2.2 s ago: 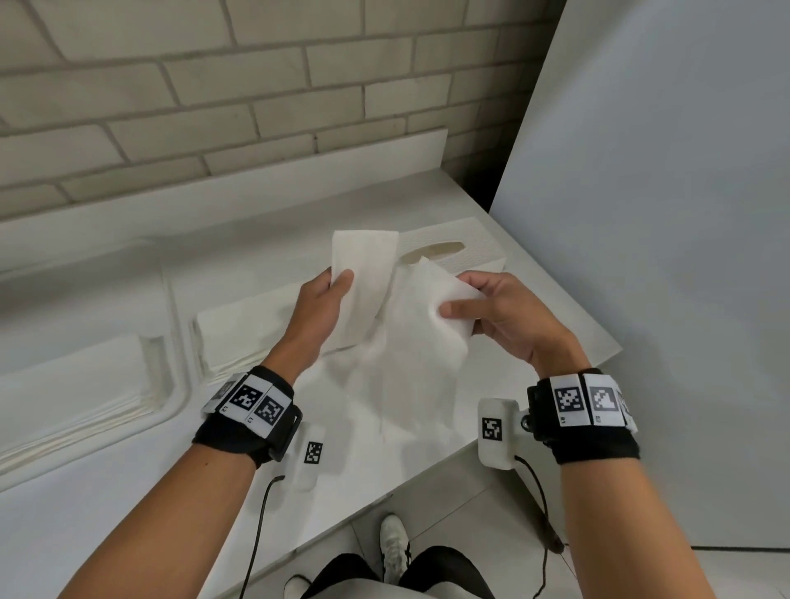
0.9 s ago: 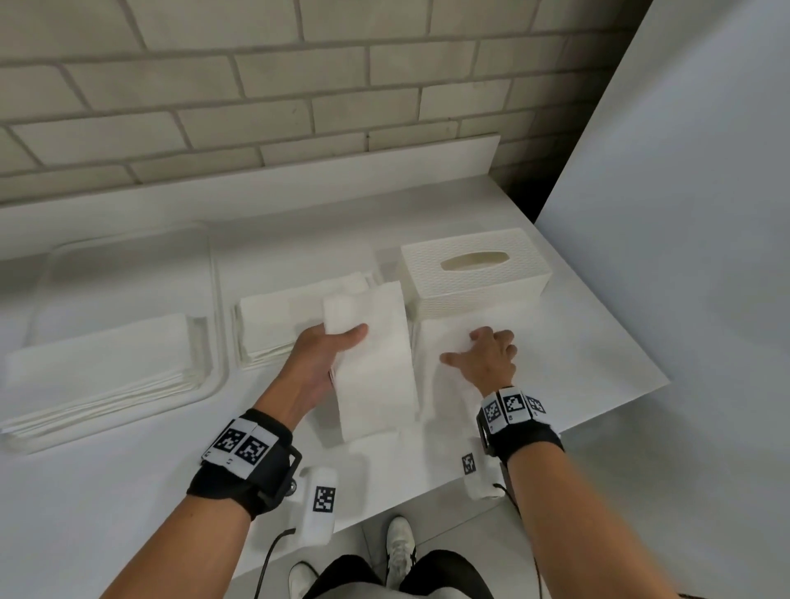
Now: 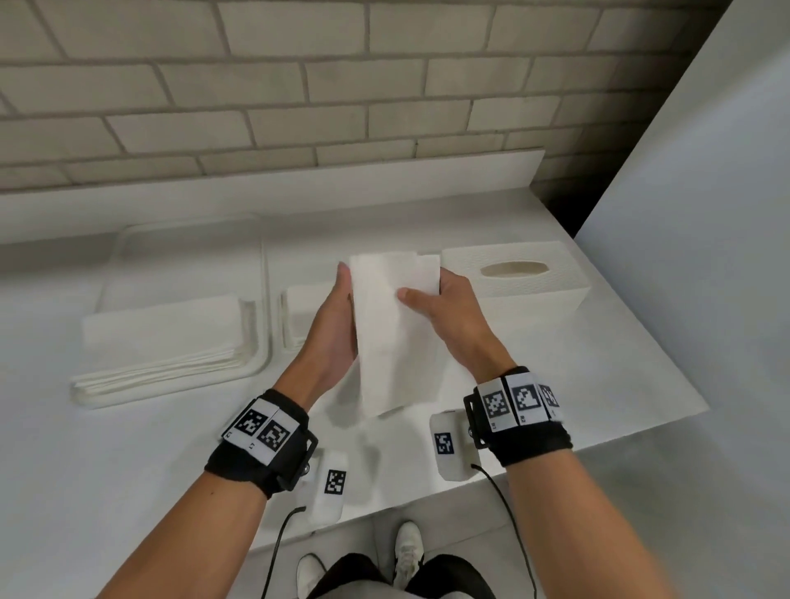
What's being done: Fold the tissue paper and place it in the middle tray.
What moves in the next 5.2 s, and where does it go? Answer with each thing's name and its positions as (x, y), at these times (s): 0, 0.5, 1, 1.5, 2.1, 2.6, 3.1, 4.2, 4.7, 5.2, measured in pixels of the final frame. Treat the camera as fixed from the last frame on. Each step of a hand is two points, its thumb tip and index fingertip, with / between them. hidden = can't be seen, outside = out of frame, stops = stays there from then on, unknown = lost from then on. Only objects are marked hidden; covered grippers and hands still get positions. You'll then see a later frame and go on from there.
small bunch of folded white tissues: (395, 331) (342, 322) (313, 330) (277, 312) (311, 365) (318, 375) (319, 373) (349, 301) stops
left hand: (349, 267)/(390, 276) (333, 335)/(332, 317) (310, 344)/(302, 323) (254, 303)/(267, 290) (277, 376)/(268, 355) (277, 389)/(273, 374) (267, 380)/(267, 359) (306, 311)/(292, 310) (112, 317)/(96, 306) (107, 340)/(80, 351)
right hand: (400, 290)/(401, 275) (354, 324)/(352, 310) (330, 338)/(329, 316) (342, 338)/(347, 317) (361, 353)/(357, 341) (367, 371)/(361, 366) (377, 366)/(372, 363) (399, 300)/(414, 294) (224, 297)/(241, 305) (213, 328)/(235, 320)

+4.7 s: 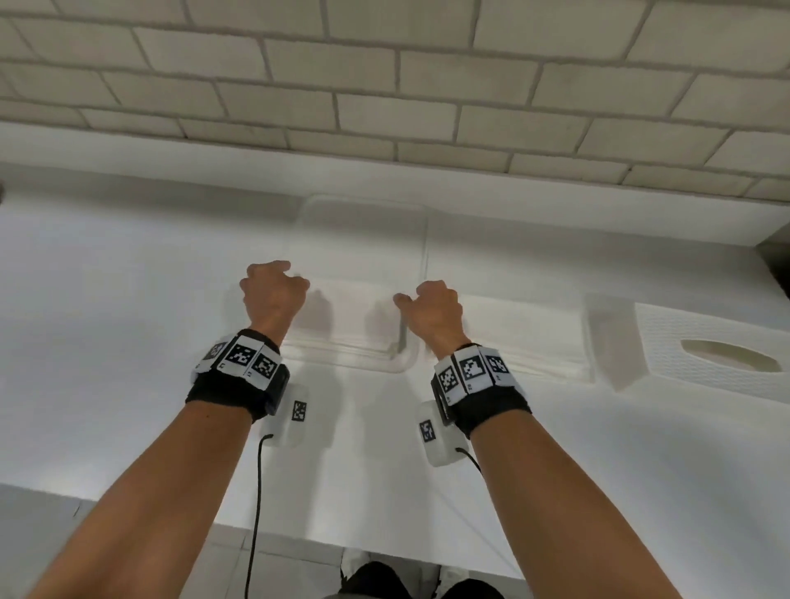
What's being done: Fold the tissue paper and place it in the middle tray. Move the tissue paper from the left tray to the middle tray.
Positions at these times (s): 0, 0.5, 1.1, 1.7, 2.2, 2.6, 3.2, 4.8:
thick stack of white tissues: (349, 319) (324, 314) (320, 310) (395, 256) (475, 389) (505, 407) (516, 389) (532, 339)
left hand: (300, 280)/(288, 265) (288, 297)/(265, 299) (301, 283)/(290, 289) (363, 224)/(377, 221) (422, 359)/(429, 356) (442, 409)/(444, 372) (441, 381)/(447, 348) (298, 296)/(296, 294)
right hand: (400, 291)/(409, 302) (376, 316)/(395, 313) (375, 317)/(396, 315) (500, 258)/(448, 260) (516, 374)/(501, 369) (543, 434)/(544, 396) (571, 413)/(564, 378) (402, 304)/(395, 308)

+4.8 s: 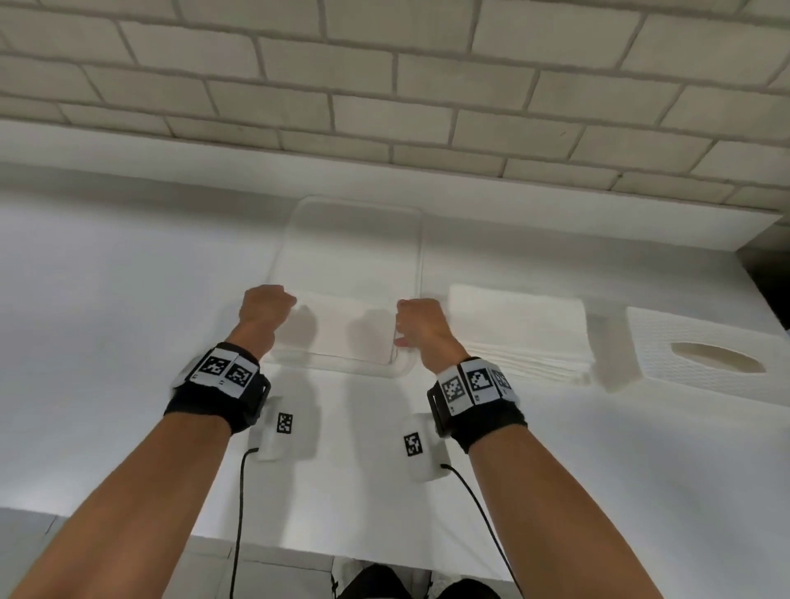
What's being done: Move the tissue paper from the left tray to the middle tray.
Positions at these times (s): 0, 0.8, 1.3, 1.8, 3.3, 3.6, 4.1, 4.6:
thin stack of white tissues: (342, 327) (319, 297) (408, 341) (514, 434) (553, 316) (548, 321) (579, 343) (579, 343)
white tissue box lid with oval slot: (710, 361) (710, 361) (710, 361) (710, 361) (710, 361) (710, 361) (710, 361) (685, 361)
left hand: (292, 301)/(289, 299) (330, 278)/(324, 278) (364, 308)/(365, 297) (453, 402)/(448, 386) (477, 300)/(451, 291) (471, 310)/(453, 324) (466, 278)/(436, 277) (671, 336)/(629, 327)
right hand: (400, 309)/(392, 313) (406, 295)/(394, 312) (484, 295)/(445, 311) (540, 434)/(531, 416) (584, 325)/(592, 334) (583, 328)/(573, 343) (630, 314)/(617, 336) outside

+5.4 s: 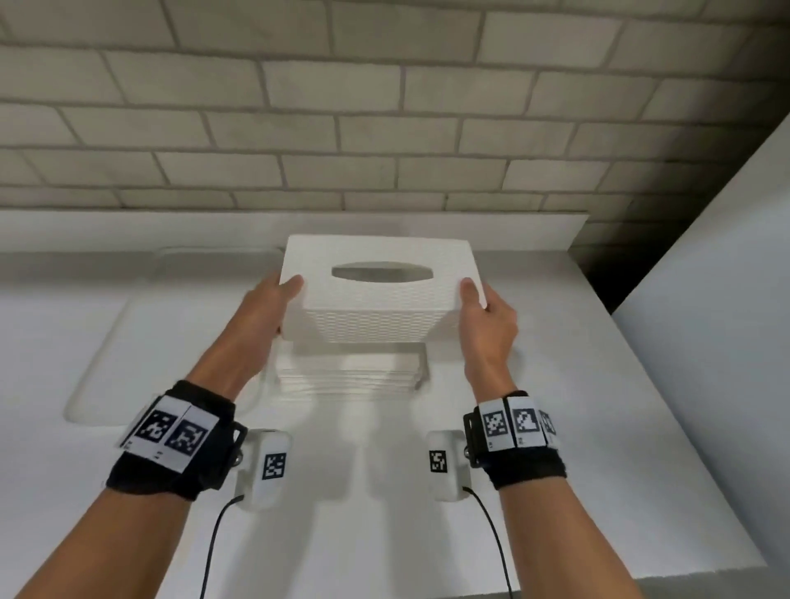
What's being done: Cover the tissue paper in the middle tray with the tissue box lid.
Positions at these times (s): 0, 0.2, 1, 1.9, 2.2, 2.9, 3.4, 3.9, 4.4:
white tissue box lid with oval slot: (381, 285) (349, 317) (351, 363) (350, 388) stops
left hand: (303, 279)/(309, 277) (268, 315)/(277, 309) (273, 363)/(275, 357) (261, 397)/(273, 387) (260, 405)/(269, 387) (268, 372)/(260, 358) (339, 377)/(344, 360) (336, 384)/(344, 388) (344, 386)/(338, 377)
right hand: (471, 281)/(467, 275) (427, 311)/(424, 306) (426, 364)/(420, 350) (433, 398)/(428, 383) (432, 405)/(420, 396) (430, 365)/(434, 364) (366, 370)/(361, 368) (351, 380)/(349, 372) (352, 371)/(351, 378)

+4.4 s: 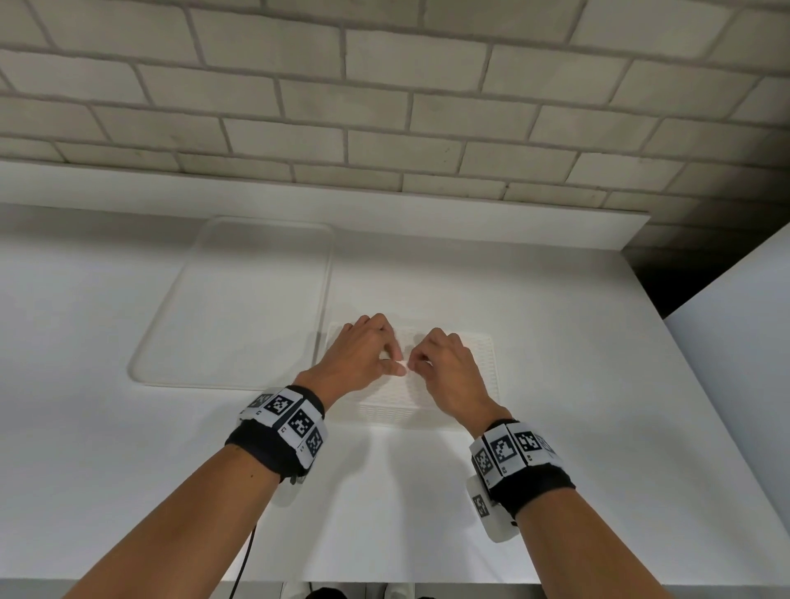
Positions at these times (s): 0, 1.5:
left hand: (407, 370)/(400, 361) (401, 346)/(408, 344)

